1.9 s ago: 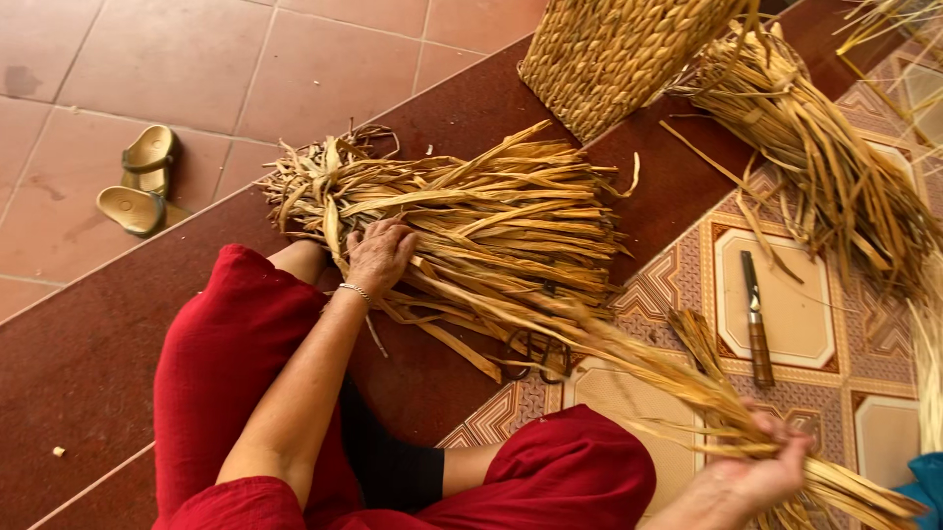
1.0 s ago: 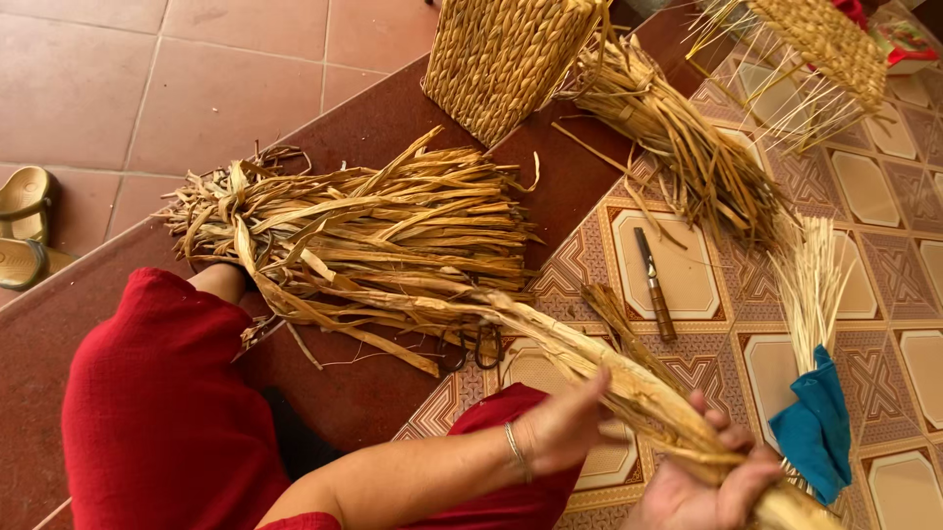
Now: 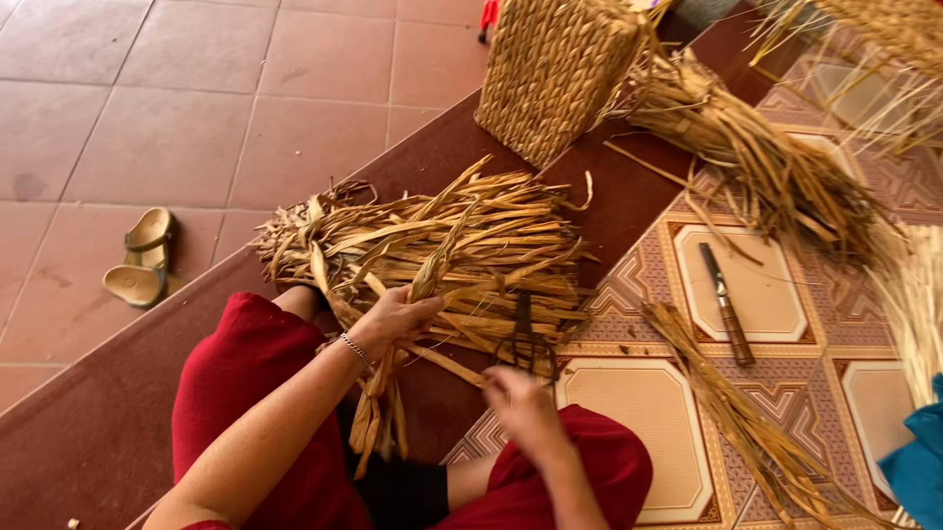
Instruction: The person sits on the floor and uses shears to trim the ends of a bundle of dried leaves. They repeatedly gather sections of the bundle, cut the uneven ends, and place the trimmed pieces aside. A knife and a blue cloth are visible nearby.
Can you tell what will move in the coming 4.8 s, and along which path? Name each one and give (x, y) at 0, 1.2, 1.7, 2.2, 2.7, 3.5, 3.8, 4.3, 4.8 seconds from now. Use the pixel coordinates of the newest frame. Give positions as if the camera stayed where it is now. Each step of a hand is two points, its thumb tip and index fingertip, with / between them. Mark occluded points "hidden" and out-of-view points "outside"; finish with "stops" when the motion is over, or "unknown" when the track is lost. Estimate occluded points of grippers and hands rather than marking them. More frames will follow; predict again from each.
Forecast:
dark metal shears: (525, 339) (515, 333) (466, 326) (475, 335) (476, 332) (514, 334) (494, 341) (497, 346) (403, 363)
bunch of long dried leaves: (401, 327) (387, 326) (390, 335) (389, 337) (387, 340) (374, 327) (372, 326) (261, 330) (207, 373)
left hand: (447, 299)/(437, 310) (410, 290)/(418, 313) (422, 307)/(432, 320) (418, 309)/(425, 328) (419, 317)/(417, 342) (405, 318)/(408, 317) (406, 327)/(413, 316) (272, 338)/(283, 327) (212, 367)/(229, 359)
right hand: (490, 395)/(487, 379) (537, 347)/(497, 335) (473, 337)/(446, 342) (490, 343)/(454, 347) (482, 342)/(452, 346) (529, 336)/(488, 339) (501, 341)/(468, 346) (521, 342)/(474, 343) (428, 342)/(385, 366)

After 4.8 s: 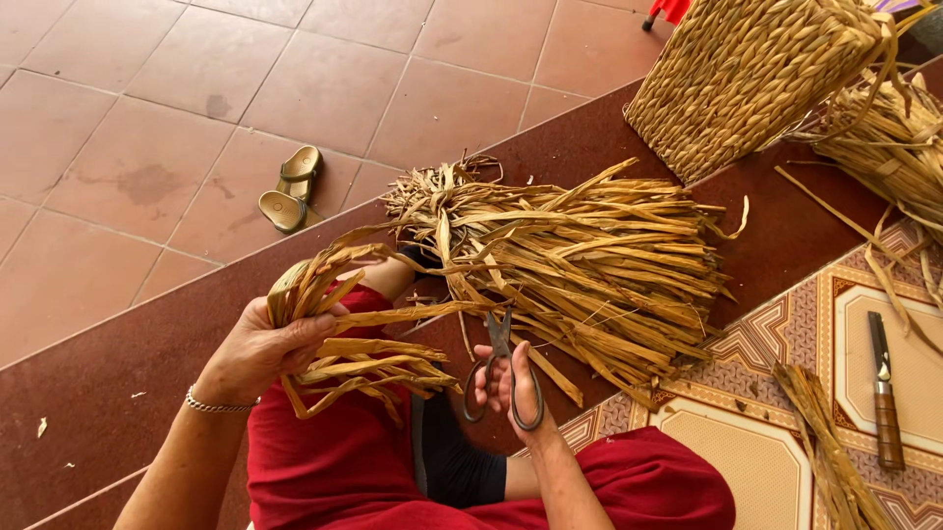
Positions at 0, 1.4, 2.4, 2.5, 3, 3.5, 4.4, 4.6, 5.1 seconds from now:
dark metal shears: (501, 365) (496, 320) (423, 327) (421, 325) (407, 312) (473, 346) (579, 375) (524, 388) (512, 392)
bunch of long dried leaves: (321, 324) (326, 360) (307, 340) (304, 339) (309, 342) (310, 344) (372, 349) (389, 363) (400, 366)
left hand: (326, 320)/(342, 315) (299, 406)/(312, 390) (296, 363)/(318, 367) (296, 365)/(319, 371) (300, 369)/(323, 373) (305, 358)/(331, 349) (392, 341)/(405, 329) (409, 363)/(423, 348) (416, 370)/(433, 362)
right hand: (527, 344)/(476, 352) (506, 298)/(475, 319) (399, 336)/(433, 301) (399, 335)/(434, 302) (386, 318)/(416, 292) (469, 321)/(474, 327) (601, 386)/(554, 340) (539, 392)/(503, 355) (518, 396)/(490, 371)

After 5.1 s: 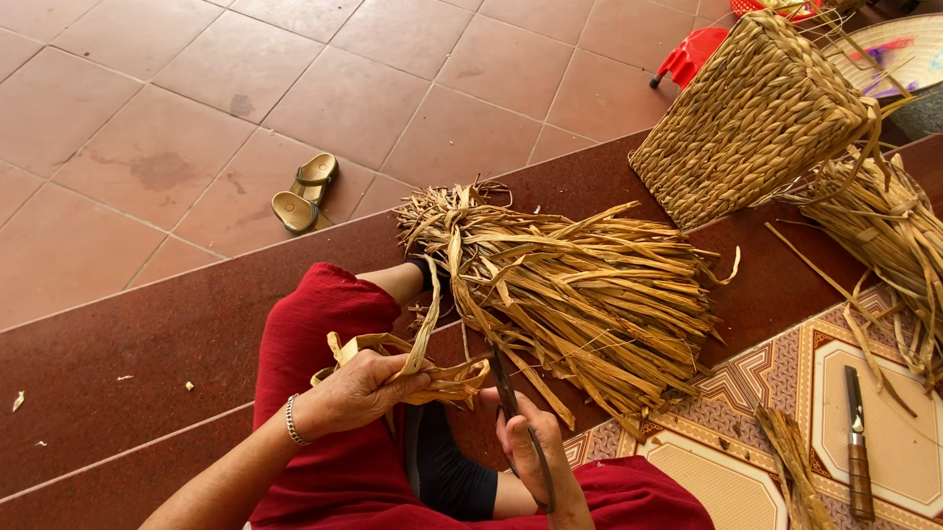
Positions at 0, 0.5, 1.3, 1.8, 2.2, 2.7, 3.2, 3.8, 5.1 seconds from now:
dark metal shears: (513, 412) (536, 392) (523, 427) (523, 427) (523, 427) (523, 427) (523, 427) (523, 427) (527, 412)
bunch of long dried leaves: (413, 375) (371, 292) (677, 369) outside outside outside (804, 484) stops
thin dried fiber strand: (573, 353) (573, 353) (573, 353) (573, 353) (573, 353) (573, 353) (573, 353) (578, 368) (281, 162)
left hand: (423, 382)/(438, 376) (384, 292)/(393, 258) (587, 348)/(595, 302) (695, 481)/(742, 420) (605, 444)/(631, 405) (539, 409)/(556, 382) (543, 336)/(550, 327) (546, 373)/(554, 343) (505, 372)/(521, 364)
right hand: (520, 416)/(489, 390) (519, 399)/(539, 381) (482, 393)/(526, 353) outside outside outside (694, 443)/(695, 444) (588, 359)/(587, 364) (531, 433)/(536, 414)

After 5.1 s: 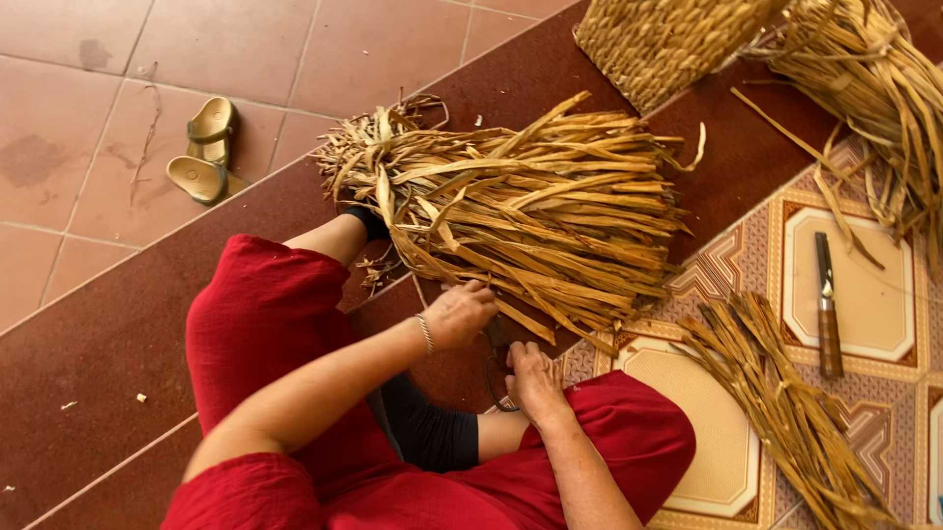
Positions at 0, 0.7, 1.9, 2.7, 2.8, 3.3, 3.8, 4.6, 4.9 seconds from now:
dark metal shears: (504, 358) (495, 355) (512, 330) (511, 341) (514, 342) (620, 346) (655, 357) (544, 340) (536, 345)
small handful of dried leaves: (469, 287) (512, 381) (453, 302) (468, 312) (469, 313) (461, 307) (497, 307) (495, 303) (489, 302)
left hand: (474, 322)/(489, 310) (622, 460)/(637, 444) (488, 268)/(493, 270) (500, 287)/(503, 296) (500, 290)/(503, 299) (497, 296)/(494, 281) (533, 312)/(531, 303) (524, 293)/(522, 298) (521, 296)/(522, 298)
right hand: (510, 377)/(513, 359) (506, 373)/(512, 353) (498, 317)/(507, 285) (506, 327)/(498, 310) (507, 326)/(500, 314) (625, 321)/(603, 312) (659, 326)/(653, 319) (519, 330)/(523, 309) (530, 333)/(522, 305)

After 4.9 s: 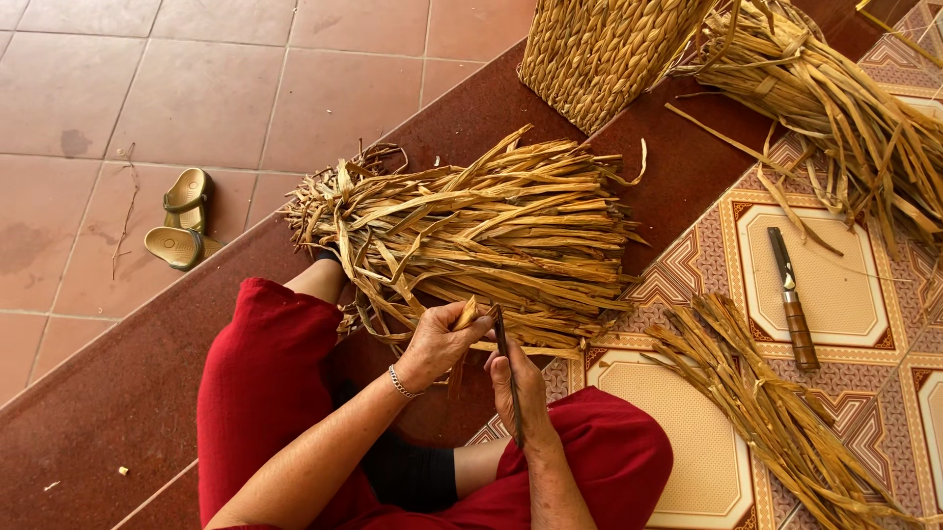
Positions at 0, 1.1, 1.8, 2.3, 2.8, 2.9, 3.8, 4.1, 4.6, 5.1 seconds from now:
dark metal shears: (507, 368) (513, 369) (541, 418) (518, 386) (507, 383) (508, 384) (522, 395) (553, 380) (556, 363) (520, 369)
small handful of dried leaves: (458, 331) (452, 330) (515, 341) (468, 333) (461, 336) (461, 337) (475, 312) (486, 314) (480, 343) (469, 324)
left hand: (488, 321)/(491, 323) (473, 315)/(479, 322) (552, 352)/(551, 344) (497, 320)/(500, 327) (497, 328)/(495, 336) (497, 328)/(494, 336) (506, 309)/(497, 302) (524, 314)/(519, 303) (492, 363)/(486, 352) (498, 321)/(501, 310)
right hand: (497, 357)/(490, 330) (513, 363)/(491, 347) (536, 441)/(522, 378) (517, 368)/(509, 341) (504, 371)/(494, 351) (504, 370)/(493, 354) (523, 402)/(507, 356) (553, 363)/(540, 345) (526, 348)/(548, 332) (488, 356)/(498, 340)

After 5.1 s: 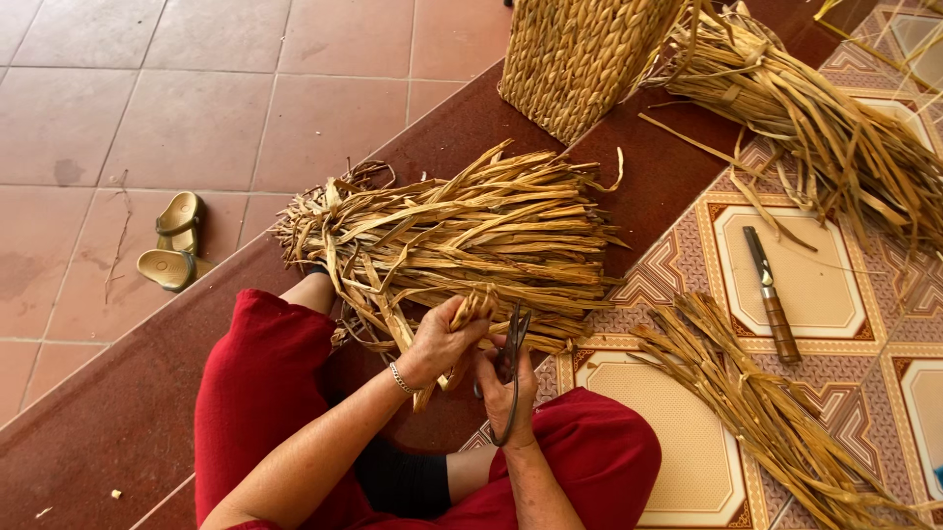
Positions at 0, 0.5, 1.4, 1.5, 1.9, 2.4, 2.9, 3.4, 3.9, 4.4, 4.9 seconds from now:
dark metal shears: (511, 368) (496, 375) (504, 372) (510, 370) (573, 373) (622, 378) (546, 367) (516, 373) (513, 375) (517, 373) (586, 374)
small handful of dried leaves: (460, 327) (448, 331) (442, 329) (436, 328) (439, 313) (486, 330) (484, 322) (476, 327) (470, 329) (470, 340) (474, 300)
left hand: (487, 323)/(490, 313) (480, 322)/(480, 320) (468, 312)/(476, 321) (460, 307)/(469, 312) (460, 301)/(467, 306) (524, 324)/(521, 318) (518, 319)/(521, 313) (507, 331)/(511, 324) (501, 331)/(504, 333) (498, 342)/(501, 344) (510, 295)/(505, 286)
right hand: (480, 358)/(488, 341) (492, 359)/(480, 341) (510, 353)/(483, 359) (520, 348)/(489, 356) (608, 362)/(563, 342) (670, 379)/(620, 344) (551, 345)/(530, 336) (512, 358)/(508, 339) (511, 363)/(504, 357) (523, 362)/(506, 361) (625, 371)/(578, 346)

